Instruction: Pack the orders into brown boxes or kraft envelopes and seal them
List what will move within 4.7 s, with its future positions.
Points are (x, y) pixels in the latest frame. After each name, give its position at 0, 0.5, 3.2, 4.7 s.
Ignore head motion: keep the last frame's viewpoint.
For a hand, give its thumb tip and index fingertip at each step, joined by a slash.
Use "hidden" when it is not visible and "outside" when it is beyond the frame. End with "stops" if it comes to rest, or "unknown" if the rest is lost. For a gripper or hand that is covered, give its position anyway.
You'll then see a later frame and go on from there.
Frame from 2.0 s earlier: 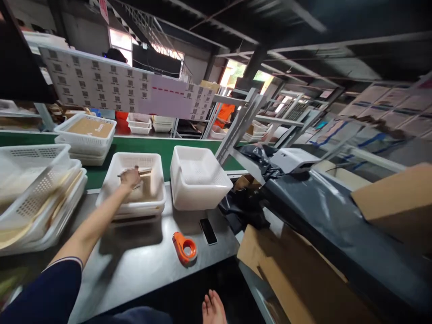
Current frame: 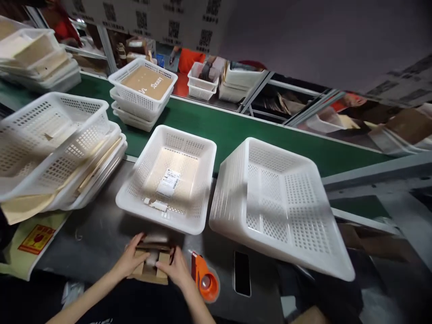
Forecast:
small brown cardboard box: (153, 263) (150, 269) (146, 259) (146, 251)
orange tape dispenser: (205, 279) (205, 279) (157, 286) hidden
left hand: (148, 252)/(147, 233) (131, 289)/(143, 257) (129, 250)/(127, 259) (145, 267)/(156, 244)
right hand: (158, 264)/(167, 247) (166, 290)/(163, 269) (157, 301)/(165, 299) unknown

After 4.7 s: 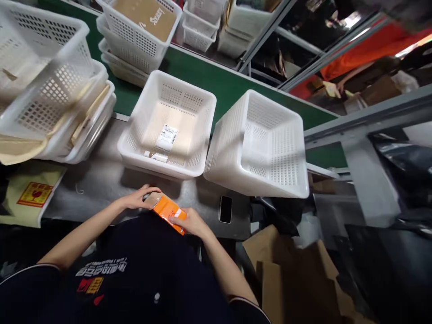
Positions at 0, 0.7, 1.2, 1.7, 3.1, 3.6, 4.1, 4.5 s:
small brown cardboard box: (153, 197) (151, 195) (146, 195) (147, 206) (146, 200) (152, 203) (157, 207) (157, 207)
orange tape dispenser: hidden (176, 217) (177, 209) hidden (197, 209) stops
small white bottle: (157, 157) (157, 157) (157, 157) (157, 157) (157, 153) (152, 203) (157, 208) (157, 208)
left hand: (153, 208)/(160, 192) (154, 213)/(164, 201) (160, 206)/(167, 205) (169, 209)/(170, 208) (136, 209)/(128, 189) (141, 209)/(142, 188) (149, 210)/(148, 196) (150, 209)/(147, 189)

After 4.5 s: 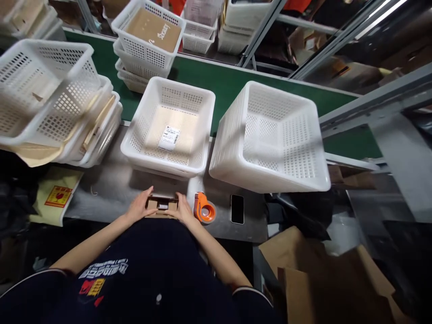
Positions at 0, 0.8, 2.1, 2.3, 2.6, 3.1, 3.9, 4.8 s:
orange tape dispenser: (204, 209) (204, 209) (166, 210) (166, 210) (164, 211) (164, 208) (163, 209) (186, 216)
left hand: (156, 208)/(152, 188) (154, 202)/(154, 200) (150, 192)/(153, 194) (147, 194)/(152, 203) (153, 199)/(152, 206) (149, 194)/(145, 201) (150, 195)/(156, 194) (156, 209)/(163, 198)
right hand: (166, 211)/(173, 193) (177, 203)/(181, 194) (167, 219)/(172, 217) (169, 221)/(175, 218) (166, 221)/(171, 218) (164, 214)/(171, 217) (163, 213)/(169, 216) (184, 221)/(191, 225)

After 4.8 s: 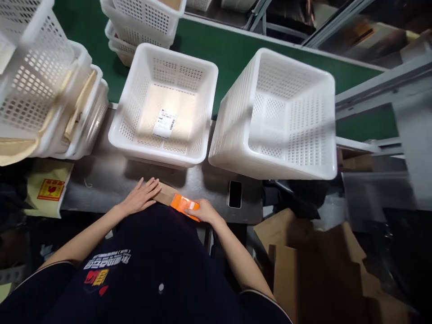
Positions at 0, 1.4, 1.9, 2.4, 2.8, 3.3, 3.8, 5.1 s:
small brown cardboard box: (162, 193) (140, 185) (145, 193) (155, 193) (150, 201) (150, 201) (150, 201) (151, 190)
orange tape dispenser: (186, 206) (194, 191) (194, 207) stops
white shipping label: (164, 123) (164, 123) (164, 123) (163, 140) (172, 196) (178, 202) (176, 200) (156, 187)
left hand: (154, 200)/(161, 188) (163, 194)/(162, 192) (147, 183)/(149, 180) (161, 184)/(163, 182) (154, 188)/(152, 189) (156, 199)/(150, 198) (153, 201)/(148, 198) unknown
right hand: (184, 211)/(191, 214) (185, 194)/(191, 193) (181, 155)/(186, 154) (157, 164)/(156, 150) (194, 209)/(184, 214) (205, 208)/(196, 216) (206, 201)/(195, 197) (160, 178)/(163, 173)

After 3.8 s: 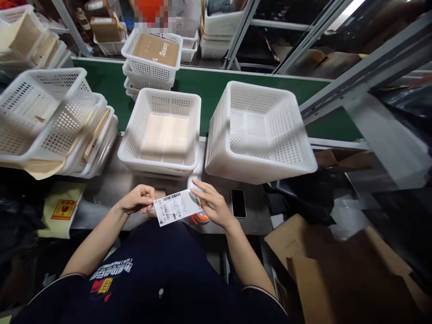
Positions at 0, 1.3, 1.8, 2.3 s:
white shipping label: (177, 206) (160, 202) (156, 203) (154, 198)
right hand: (201, 199)/(189, 193) (163, 190)/(165, 186) (150, 199)/(154, 187) (141, 207)/(153, 188)

